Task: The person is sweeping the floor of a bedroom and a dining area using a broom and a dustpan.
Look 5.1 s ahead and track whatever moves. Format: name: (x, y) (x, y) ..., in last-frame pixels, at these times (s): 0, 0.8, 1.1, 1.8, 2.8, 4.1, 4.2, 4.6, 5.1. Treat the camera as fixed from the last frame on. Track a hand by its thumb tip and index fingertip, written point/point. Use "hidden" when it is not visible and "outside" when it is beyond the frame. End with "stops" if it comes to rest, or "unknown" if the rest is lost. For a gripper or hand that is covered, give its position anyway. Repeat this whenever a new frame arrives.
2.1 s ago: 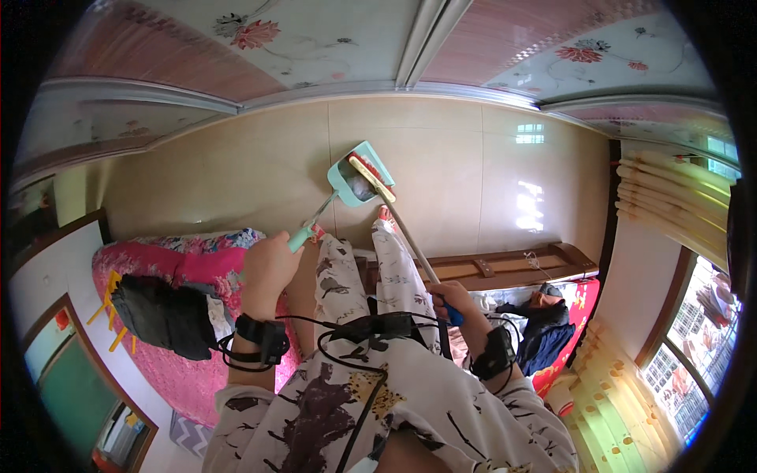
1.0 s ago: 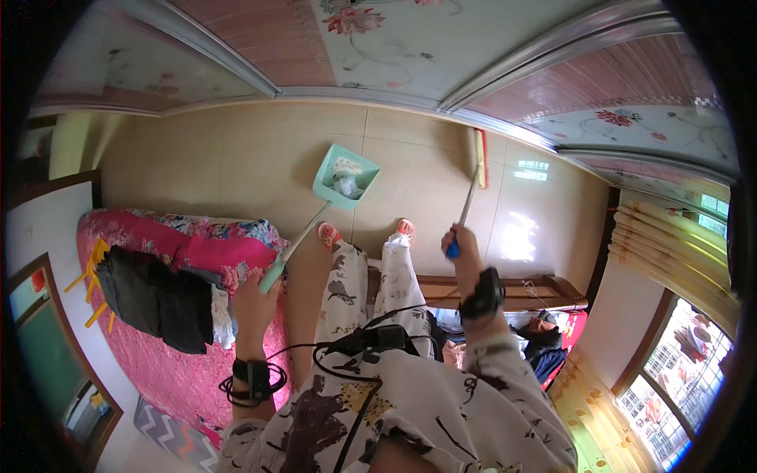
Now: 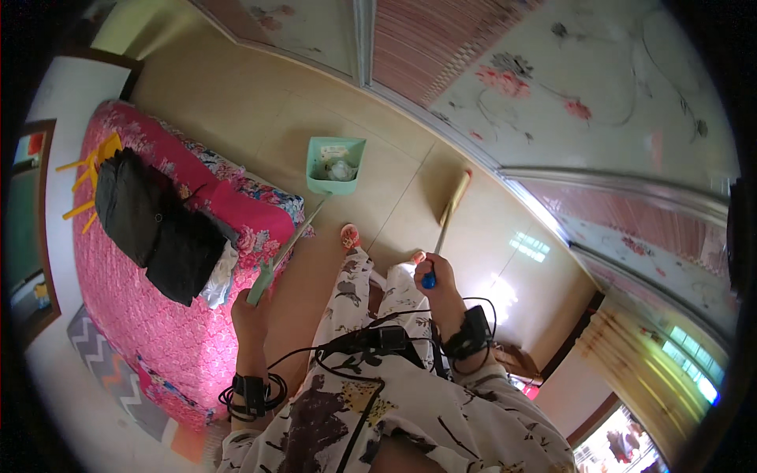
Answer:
mint green long-handled dustpan: (335, 167) (240, 141) (224, 178) (232, 253) (140, 113) (121, 64) (119, 69) (110, 72) (94, 78)
red-bristled broom with blue grip: (455, 199) (300, 119) (308, 229) (309, 296) (277, 125) (254, 78) (244, 81) (152, 59) (146, 55)
left hand: (265, 292)/(259, 296) (311, 291)/(307, 297) (380, 299)/(377, 306) (402, 335)/(398, 340) (252, 300)/(253, 306) (112, 169)/(116, 177) (111, 169)/(115, 177) (97, 165)/(99, 171) (84, 151)/(86, 157)
right hand: (426, 252)/(428, 257) (385, 175)/(392, 176) (424, 223)/(427, 221) (385, 228)/(385, 237) (355, 116)/(362, 114) (246, 87)/(250, 88) (235, 91)/(241, 91) (150, 79)/(151, 74) (180, 67)/(181, 61)

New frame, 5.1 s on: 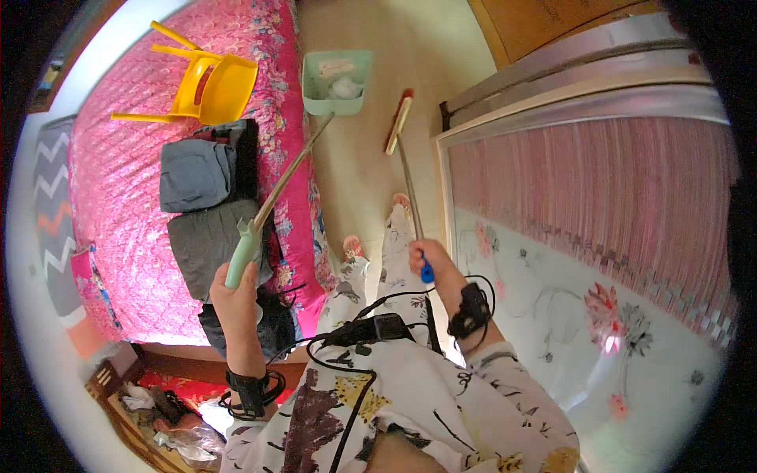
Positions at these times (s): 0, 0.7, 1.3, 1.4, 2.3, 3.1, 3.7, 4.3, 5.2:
mint green long-handled dustpan: (337, 84) (343, 30) outside outside outside outside outside outside outside
red-bristled broom with blue grip: (399, 123) (388, 91) (341, 57) (359, 36) outside outside outside outside outside
left hand: (252, 264)/(248, 266) (273, 221)/(270, 226) (272, 76)/(268, 84) (272, 60)/(268, 69) outside outside outside outside outside
right hand: (412, 245)/(420, 249) (439, 132)/(444, 137) (420, 75)/(428, 79) (432, 66)/(439, 69) outside outside (468, 5)/(460, 13) (458, 2)/(457, 4) outside

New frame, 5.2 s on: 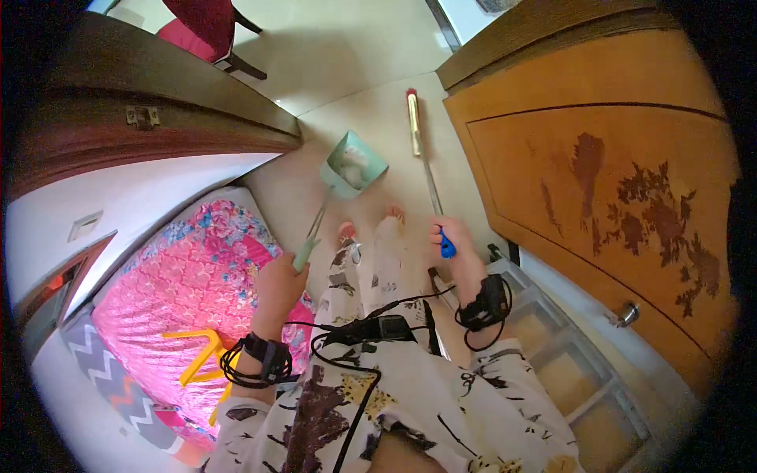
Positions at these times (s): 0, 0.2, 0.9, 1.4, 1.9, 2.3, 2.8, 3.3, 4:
mint green long-handled dustpan: (352, 167) (361, 156) (377, 149) (377, 152) (361, 148) (347, 147) (335, 44) (321, 4) (312, 29)
red-bristled broom with blue grip: (414, 123) (433, 90) (396, 80) (365, 130) (363, 65) (330, 129) (381, 48) (360, 105) (275, 22)
left hand: (306, 265)/(291, 267) (319, 253)/(305, 255) (343, 256)/(329, 262) (360, 254)/(344, 260) (353, 249)/(339, 258) (345, 238)/(332, 246) (375, 183)/(365, 197) (390, 157)/(384, 177) (356, 136)/(346, 151)
right hand: (434, 215)/(436, 222) (439, 188)/(441, 197) (452, 189)/(459, 199) (450, 215)/(461, 221) (413, 161)/(420, 165) (450, 199)/(456, 204) (477, 116)/(478, 121) (436, 74)/(439, 83) (357, 30)/(360, 34)

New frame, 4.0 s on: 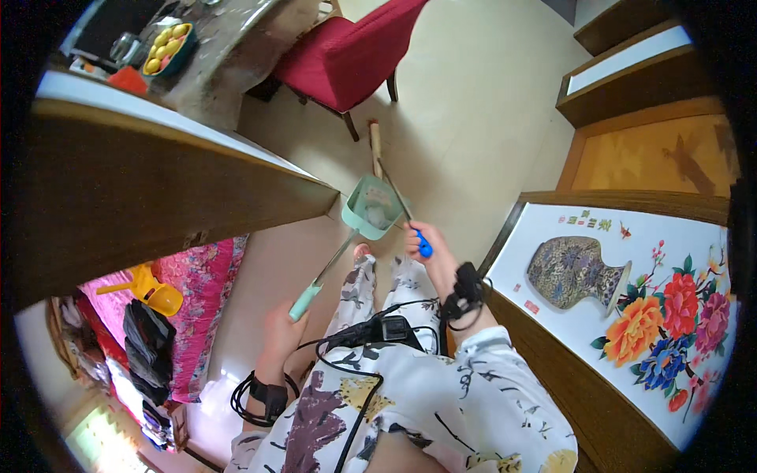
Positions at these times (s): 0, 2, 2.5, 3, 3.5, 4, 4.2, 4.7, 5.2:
mint green long-handled dustpan: (373, 208) (506, 89) (490, 65) (506, 55) (519, 47) (518, 25) (516, 22) (506, 12) (499, 8)
red-bristled broom with blue grip: (376, 151) (522, 207) (519, 77) (565, 104) (533, 32) (567, 79) (541, 57) (543, 32) (535, 31)
left hand: (308, 313)/(297, 313) (428, 113)/(414, 113) (429, 81)/(416, 79) (460, 66)/(449, 65) (499, 56)/(492, 53) (504, 41)/(497, 39) (500, 35)/(494, 32) (499, 26)/(492, 25) (517, 31)/(515, 31)
right hand: (410, 222)/(408, 228) (518, 202)/(517, 206) (508, 92)/(508, 99) (537, 126)/(540, 128) (538, 60)/(541, 65) (551, 92)/(555, 93) (525, 68)/(529, 70) (551, 66)/(556, 68) (516, 41)/(519, 44)

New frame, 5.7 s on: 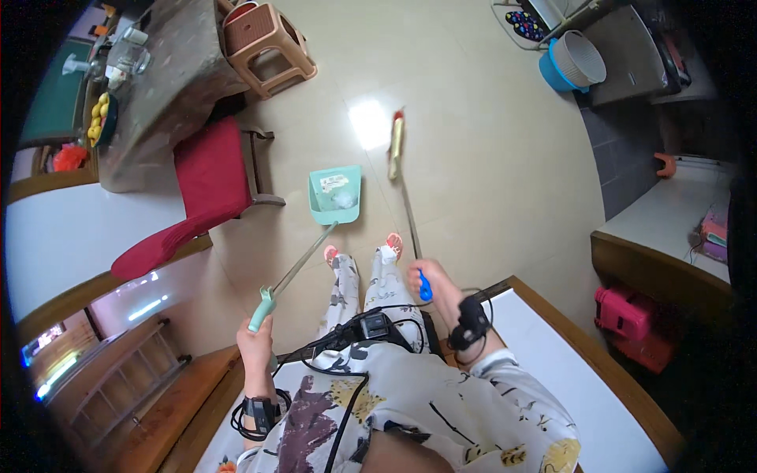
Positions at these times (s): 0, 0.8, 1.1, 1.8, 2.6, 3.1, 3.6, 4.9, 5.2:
mint green long-handled dustpan: (335, 195) (278, 193) (288, 202) (295, 163) (313, 118) (340, 91) (336, 99) (345, 99) (350, 110)
red-bristled broom with blue grip: (396, 145) (369, 135) (304, 127) (326, 107) (314, 61) (387, 85) (428, 87) (397, 114) (384, 110)
left hand: (268, 318)/(265, 326) (254, 317)/(254, 324) (260, 316)/(254, 322) (278, 283)/(271, 291) (271, 237)/(263, 246) (246, 197)/(236, 205) (217, 185)/(210, 186) (250, 128)/(244, 122) (258, 135)/(253, 129)
right hand: (408, 261)/(417, 269) (416, 201)/(423, 205) (364, 199)/(372, 205) (398, 143)/(393, 147) (381, 101)/(380, 107) (451, 173)/(455, 181) (449, 190)/(448, 198) (349, 231)/(346, 238) (335, 248)/(333, 254)

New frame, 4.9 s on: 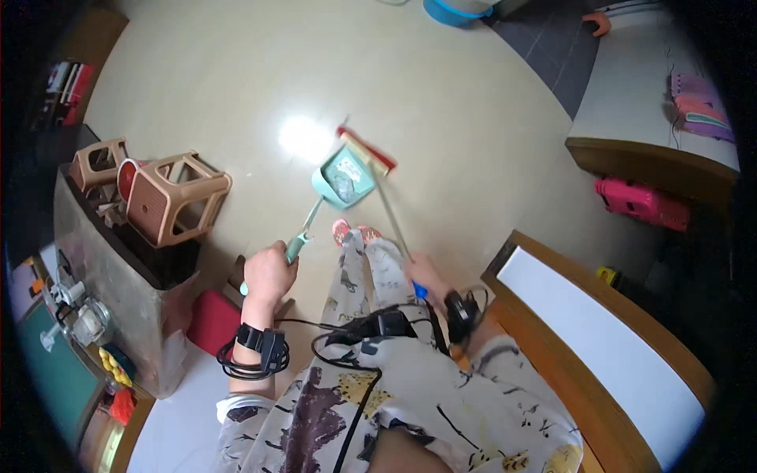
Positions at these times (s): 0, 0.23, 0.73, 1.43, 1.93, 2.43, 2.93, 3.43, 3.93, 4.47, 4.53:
mint green long-handled dustpan: (344, 179) (350, 183) (354, 179) (319, 177) (318, 171) (301, 173) (295, 183) (195, 121) (101, 109) (52, 148) (51, 154)
red-bristled broom with blue grip: (365, 151) (358, 158) (366, 146) (446, 137) (364, 71) (328, 121) (282, 136) (203, 74) (105, 92) (58, 139) (55, 141)
left hand: (294, 258)/(284, 258) (300, 257)/(290, 256) (303, 253)/(292, 251) (280, 281)/(271, 284) (302, 275)/(292, 280) (319, 253)/(309, 264) (332, 240)/(335, 247) (214, 181)/(228, 187) (121, 147)/(139, 130) (78, 137)/(86, 126) (78, 137)/(85, 130)
right hand: (408, 258)/(411, 264) (414, 278)/(416, 282) (427, 258)/(430, 262) (417, 191)/(419, 192) (430, 150)/(433, 154) (397, 204)/(404, 208) (400, 184)/(407, 188) (308, 105)/(312, 107) (194, 28)/(193, 38) (115, 39)/(114, 54) (109, 40)/(109, 55)

